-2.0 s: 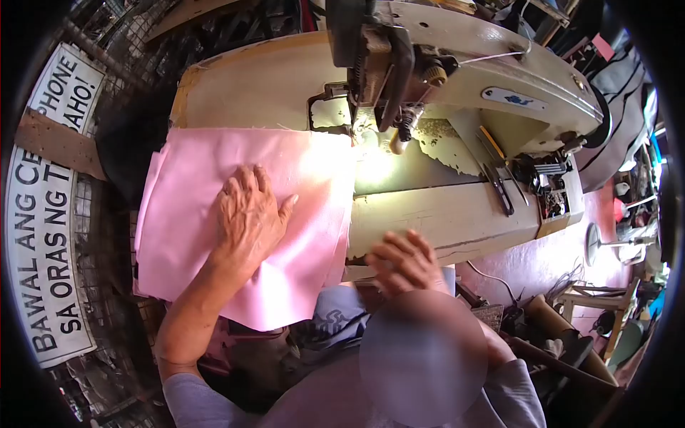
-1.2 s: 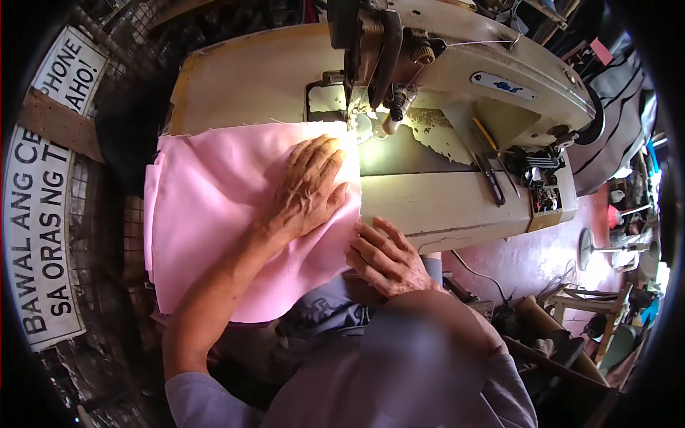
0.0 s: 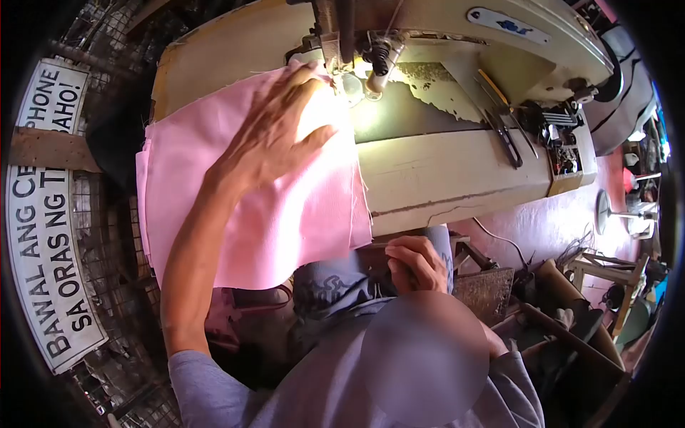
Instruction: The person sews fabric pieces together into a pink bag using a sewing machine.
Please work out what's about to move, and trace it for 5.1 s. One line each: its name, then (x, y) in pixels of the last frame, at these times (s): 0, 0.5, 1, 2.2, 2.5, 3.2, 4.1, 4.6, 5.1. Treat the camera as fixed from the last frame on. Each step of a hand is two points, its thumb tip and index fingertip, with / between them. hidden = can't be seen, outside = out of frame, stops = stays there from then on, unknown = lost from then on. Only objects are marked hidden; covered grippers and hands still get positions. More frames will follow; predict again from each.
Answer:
pink fabric bag: (255, 182) (257, 181) (269, 185) (268, 200) (267, 204) (252, 202) (244, 182) (241, 159) (236, 125)
left hand: (330, 136)/(317, 81) (292, 254)/(312, 233) (233, 230)/(229, 220) (351, 281)/(366, 257) (351, 280)/(367, 260) (334, 266)/(352, 240) (343, 207)/(337, 167) (337, 171)/(335, 130) (329, 131)/(326, 93)
right hand: (387, 268)/(389, 248) (355, 260)/(349, 240) (353, 261)/(349, 250) (358, 281)/(349, 262) (364, 290)/(351, 269) (388, 291)/(373, 270) (374, 286)/(357, 264) (375, 256)/(356, 230) (365, 210)/(348, 183)

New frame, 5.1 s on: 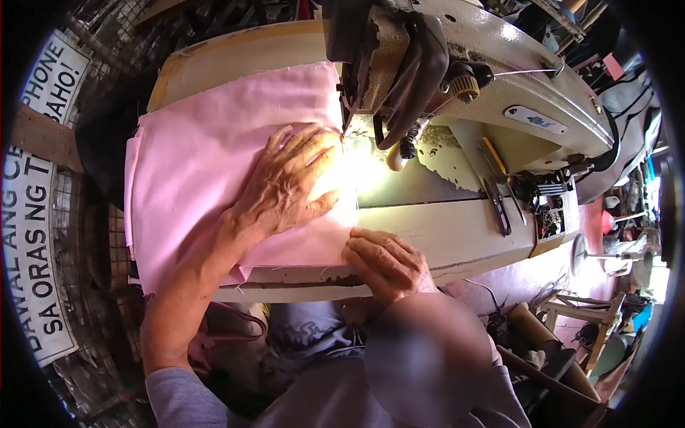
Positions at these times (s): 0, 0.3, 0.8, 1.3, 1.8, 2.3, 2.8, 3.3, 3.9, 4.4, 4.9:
pink fabric bag: (238, 171) (237, 163) (239, 171) (236, 174) (236, 162) (237, 124) (236, 102) (236, 95) (239, 96) (232, 101) (206, 129)
left hand: (333, 191)/(336, 151) (326, 201)/(331, 164) (325, 252)/(338, 232) (325, 259)/(338, 245) (317, 249)/(342, 238) (317, 205)/(337, 192) (316, 171)/(336, 157) (318, 152)/(332, 137) (318, 153)/(338, 141) (312, 152)/(334, 135) (187, 221)/(172, 165)
right hand: (362, 277)/(350, 251) (364, 259)/(350, 238) (366, 269)/(352, 236) (373, 273)/(362, 248) (369, 271)/(360, 247) (361, 233)/(356, 205) (395, 217)/(399, 177) (598, 88)/(597, 93) (609, 168)/(619, 153) (615, 155)/(611, 147) (407, 245)/(395, 230)

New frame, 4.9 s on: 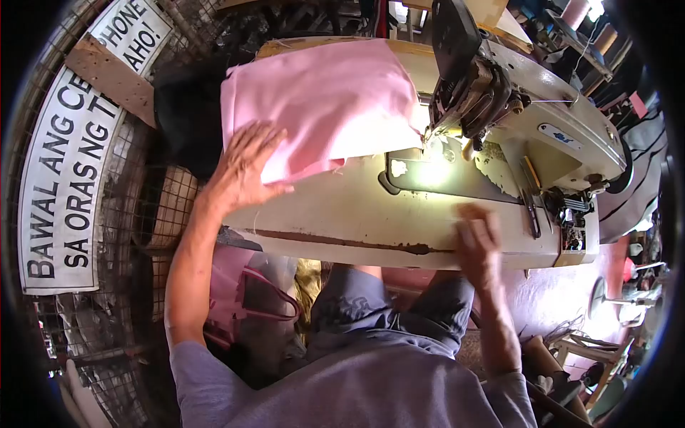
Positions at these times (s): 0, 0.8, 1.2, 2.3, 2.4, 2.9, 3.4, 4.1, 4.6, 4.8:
pink fabric bag: (319, 107) (328, 211) (344, 209) (344, 219) (349, 216) (355, 211) (354, 208) (354, 208) (361, 182) (362, 178)
left hand: (280, 180)/(282, 128) (353, 288)/(338, 291) (337, 272)/(316, 281) (395, 215)/(408, 180) (402, 216)/(412, 181) (405, 219)/(415, 188) (400, 221)/(418, 193) (405, 221)/(422, 192) (409, 185)/(424, 159) (406, 180)/(421, 153)
right hand: (462, 229)/(456, 214) (367, 295)/(349, 264) (378, 271)/(365, 245) (403, 310)/(391, 276) (408, 314)/(397, 281) (411, 311)/(396, 281) (412, 305)/(399, 277) (422, 308)/(406, 277) (422, 269)/(409, 236) (425, 263)/(412, 237)

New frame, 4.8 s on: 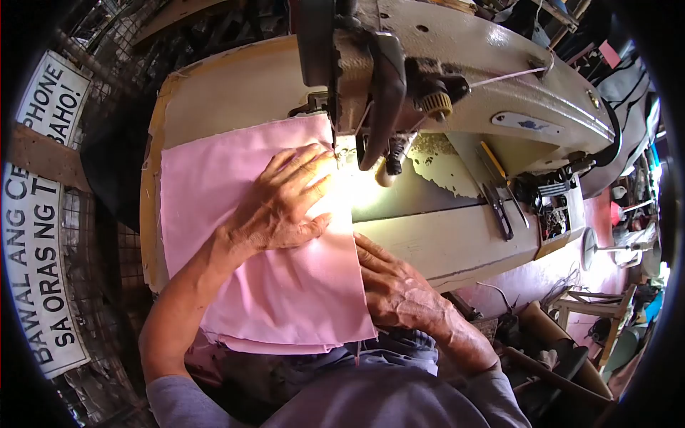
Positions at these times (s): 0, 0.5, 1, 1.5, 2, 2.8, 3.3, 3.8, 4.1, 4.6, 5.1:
pink fabric bag: (263, 229) (266, 246) (256, 244) (254, 217) (258, 212) (250, 215) (246, 190) (250, 199) (251, 203) (253, 208) (263, 212)
left hand: (321, 214)/(332, 177) (334, 259)/(333, 220) (329, 256)/(336, 216) (326, 221)/(332, 182) (325, 233)/(328, 192) (330, 253)/(337, 220) (324, 218)/(335, 187) (327, 285)/(333, 260) (323, 271)/(325, 262) (329, 284)/(332, 279) (333, 295)/(344, 286)
right hand: (360, 311)/(339, 283) (360, 334)/(341, 309) (358, 333)/(338, 310) (357, 304)/(337, 280) (366, 317)/(341, 283) (361, 315)/(341, 289) (359, 271)/(346, 250) (352, 281)/(338, 254) (358, 288)/(336, 271) (358, 307)/(347, 285) (355, 318)/(347, 295)

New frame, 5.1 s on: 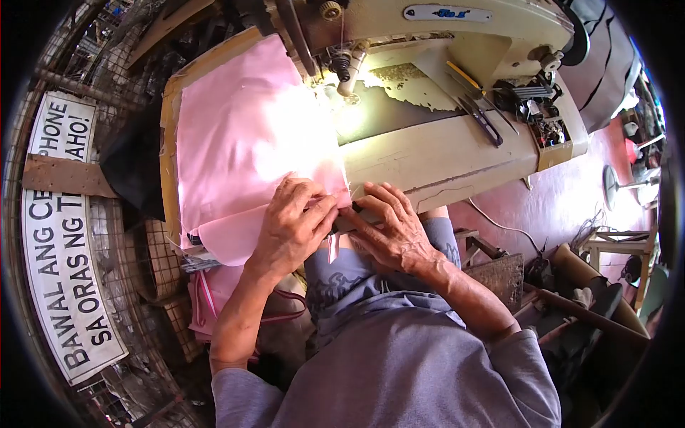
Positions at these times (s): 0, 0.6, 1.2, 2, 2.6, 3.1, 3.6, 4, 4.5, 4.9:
pink fabric bag: (257, 144) (262, 149) (260, 149) (258, 149) (248, 145) (246, 144) (244, 146) (243, 142) (245, 127) (243, 111)
left hand: (330, 211)/(336, 197) (328, 213)/(337, 201) (334, 213)/(336, 200) (330, 217)/(337, 200) (328, 213)/(333, 198) (329, 209)/(321, 185) (327, 215)/(324, 194) (320, 213)/(335, 191) (319, 185)/(331, 162) (307, 155)/(319, 134)
right hand: (358, 238)/(342, 208) (359, 238)/(346, 212) (376, 238)/(366, 216) (376, 235)/(367, 212) (368, 222)/(345, 195) (359, 221)/(347, 195) (367, 225)/(350, 198) (368, 226)/(349, 195) (363, 200)/(344, 166) (353, 163)/(334, 137)

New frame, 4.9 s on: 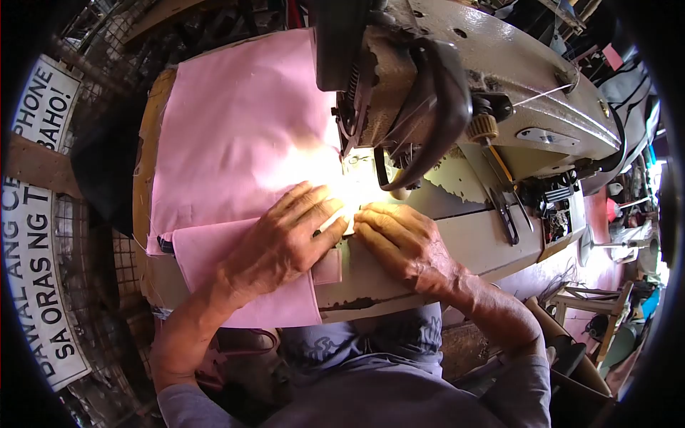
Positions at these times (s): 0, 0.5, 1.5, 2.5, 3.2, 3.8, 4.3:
pink fabric bag: (248, 163) (248, 147) (250, 146) (249, 149) (246, 135) (244, 142) (243, 135)
left hand: (324, 241)/(343, 217) (328, 216)/(340, 192) (331, 212)/(345, 189) (332, 207)/(340, 190) (326, 186)/(333, 173) (322, 187)/(333, 178) (318, 172)/(333, 163)
right hand: (375, 256)/(359, 223) (367, 214)/(353, 197) (367, 209)/(358, 194) (376, 226)/(356, 198) (371, 212)/(366, 189) (532, 213)/(549, 193) (535, 214)/(547, 194)

